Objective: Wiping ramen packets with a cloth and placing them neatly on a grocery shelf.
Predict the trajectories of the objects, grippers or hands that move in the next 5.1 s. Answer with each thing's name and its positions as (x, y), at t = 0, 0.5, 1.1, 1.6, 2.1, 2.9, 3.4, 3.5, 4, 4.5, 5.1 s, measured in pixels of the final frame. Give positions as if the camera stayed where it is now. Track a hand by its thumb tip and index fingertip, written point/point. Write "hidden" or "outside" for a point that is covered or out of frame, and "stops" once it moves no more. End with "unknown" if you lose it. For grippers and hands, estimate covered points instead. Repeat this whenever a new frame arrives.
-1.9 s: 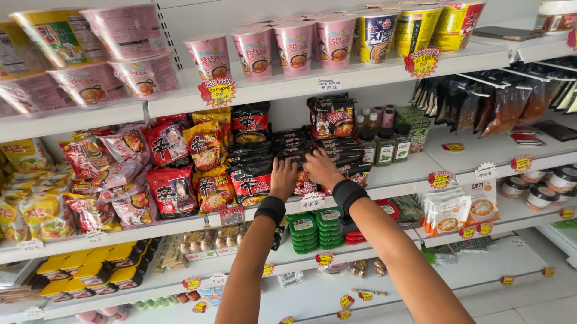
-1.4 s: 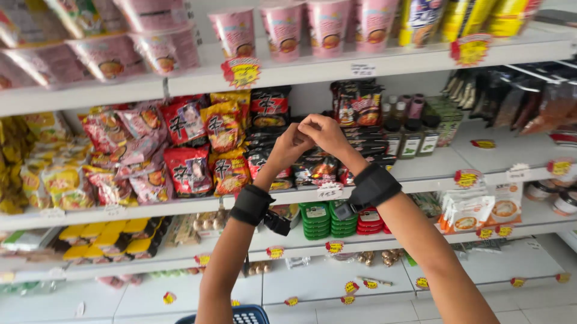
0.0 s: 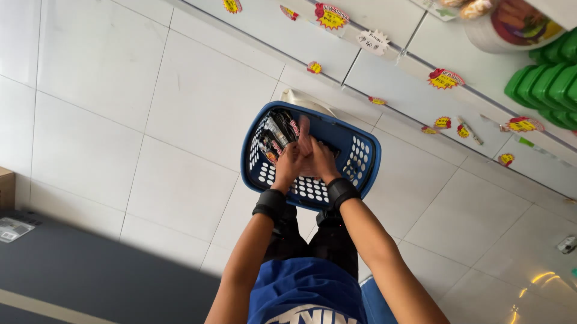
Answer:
pink striped cloth: (307, 149) (321, 169) (326, 170) (332, 173) (338, 172) (435, 267) (484, 290) (494, 296) outside (524, 306) outside
black Buldak ramen packet: hidden (311, 144) (312, 152) (327, 154) (333, 169) (415, 233) (491, 307) outside outside outside outside
left hand: (304, 152)/(298, 143) (312, 145)/(306, 133) (312, 151)/(300, 142) (325, 157)/(315, 141) (340, 177)/(332, 161) (407, 248)/(403, 218) (492, 322)/(480, 285) outside/(507, 308) outside outside/(478, 308) outside
right hand: (309, 150)/(309, 135) (329, 163)/(335, 160) (329, 175)/(335, 164) (337, 173)/(340, 165) (343, 173)/(345, 163) outside/(477, 287) outside outside outside outside outside

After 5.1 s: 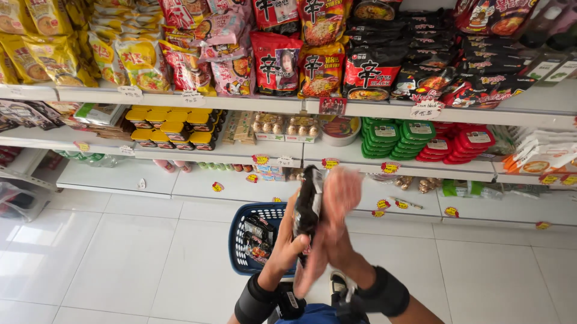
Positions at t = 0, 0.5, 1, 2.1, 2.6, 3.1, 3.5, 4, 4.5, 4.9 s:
pink striped cloth: (332, 219) (309, 198) (310, 211) (315, 240) stops
black Buldak ramen packet: (308, 212) (286, 228) (286, 231) (326, 193) (390, 151) (397, 91) (390, 87) (399, 89) (392, 91) (393, 90)
left hand: (306, 236)/(299, 185) (253, 232)/(273, 209) (256, 231)/(277, 225) (315, 199)/(298, 175) (403, 161)/(386, 142) (427, 68)/(443, 51) (404, 67)/(403, 63) (428, 52)/(428, 50) (410, 119)/(410, 105) (410, 123)/(412, 107)
right hand: (308, 225)/(326, 185) (291, 224)/(293, 190) (310, 207)/(300, 201) (328, 214)/(334, 191) (422, 164)/(429, 138) (433, 104)/(424, 79) (434, 96)/(428, 72) (435, 89)/(432, 64) (429, 90)/(424, 65) (429, 88)/(429, 63)

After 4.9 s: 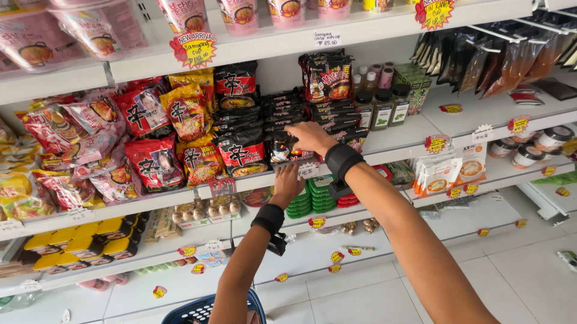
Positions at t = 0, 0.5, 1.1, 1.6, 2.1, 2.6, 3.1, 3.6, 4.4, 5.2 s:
pink striped cloth: (252, 319) (252, 319) (252, 319) (252, 319) (252, 319) (252, 319) (252, 319) (252, 319) (252, 319) (240, 302)
black Buldak ramen packet: (289, 149) (287, 149) (287, 149) (292, 150) (291, 152) (291, 151) (285, 161) (306, 162) stops
left hand: (301, 178)/(298, 163) (301, 173)/(301, 160) (290, 154)/(290, 147) (283, 148)/(279, 130) (278, 153)/(273, 137) (280, 150)/(276, 138) (286, 169)/(281, 153) (270, 295)/(267, 288) outside outside/(227, 322)
right hand: (294, 149)/(286, 129) (292, 152)/(282, 132) (292, 147)/(278, 132) (303, 145)/(297, 130) (303, 154)/(301, 130) (299, 151)/(295, 128) (289, 171)/(283, 152) (276, 293)/(271, 285) outside (239, 306)/(244, 295)

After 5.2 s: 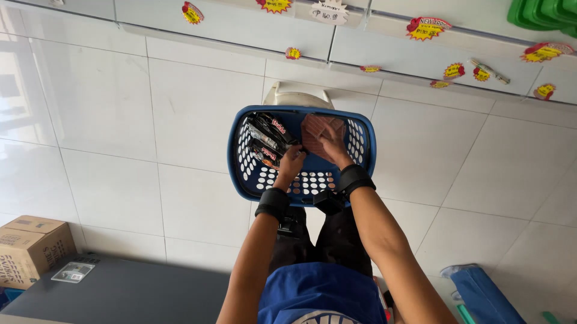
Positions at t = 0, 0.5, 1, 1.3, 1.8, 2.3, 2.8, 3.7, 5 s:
pink striped cloth: (322, 134) (322, 128) (314, 129) (317, 129) (315, 132) (318, 129) (314, 146) (310, 178) (324, 189)
left hand: (304, 153)/(299, 145) (304, 149)/(302, 142) (307, 138)/(305, 134) (302, 137)/(300, 133) (303, 142)/(299, 143) (305, 143)/(309, 139) (309, 151)/(309, 144) (314, 190)/(313, 184) (286, 204)/(294, 201)
right hand: (318, 136)/(324, 122) (320, 131)/(318, 129) (319, 135)/(319, 130) (316, 137)/(319, 132) (318, 144)/(314, 142) (326, 139)/(324, 142) (325, 167)/(330, 156) (328, 185)/(331, 170) (357, 191)/(354, 181)

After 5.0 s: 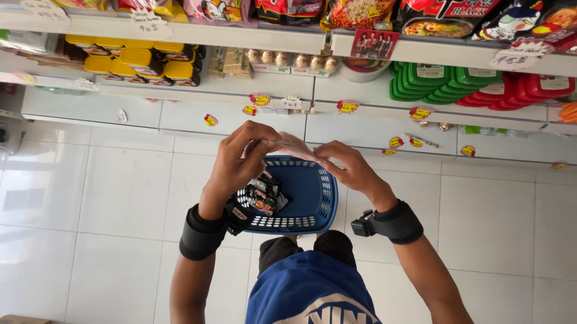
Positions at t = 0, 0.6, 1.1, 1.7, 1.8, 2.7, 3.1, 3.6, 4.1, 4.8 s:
pink striped cloth: (293, 147) (289, 157) (288, 159) (291, 165) (293, 163) (276, 179) (280, 200) (302, 198) (328, 173) (313, 198)
black Buldak ramen packet: (260, 197) (260, 197) (260, 197) (260, 197) (260, 197) (260, 197) (260, 197) (271, 192) (280, 207) (287, 157)
left hand: (267, 142)/(272, 138) (280, 152)/(284, 148) (271, 159)/(272, 155) (243, 159)/(245, 153) (247, 162)/(247, 156) (282, 190)/(274, 178) (276, 194)/(276, 190) (270, 193)/(270, 182) (277, 199)/(268, 186) (306, 198)/(295, 175)
right hand: (321, 164)/(318, 158) (294, 175)/(294, 161) (306, 172)/(304, 163) (340, 176)/(338, 175) (345, 172)/(343, 167) (296, 196)/(285, 178) (287, 201)/(277, 187) (308, 195)/(315, 202) (329, 181)/(333, 173) (296, 225)/(292, 180)

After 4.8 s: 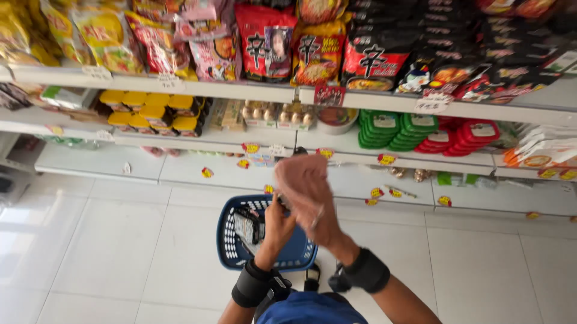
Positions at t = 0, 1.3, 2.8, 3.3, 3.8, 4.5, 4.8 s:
pink striped cloth: (305, 187) (299, 226) (299, 210) (290, 231) stops
black Buldak ramen packet: (287, 193) (253, 227) (262, 212) (382, 193) (466, 188) (476, 142) (491, 154)
left hand: (303, 210)/(294, 193) (269, 285)/(256, 217) (246, 206)/(258, 196) (358, 197)/(343, 172) (453, 187)/(443, 161) (464, 157)/(451, 133) (472, 153)/(467, 127)
right hand: (294, 213)/(291, 182) (264, 283)/(276, 238) (288, 214)/(287, 197) (390, 212)/(391, 186) (487, 191)/(484, 166) (488, 174)/(489, 151) (549, 161)/(538, 135)

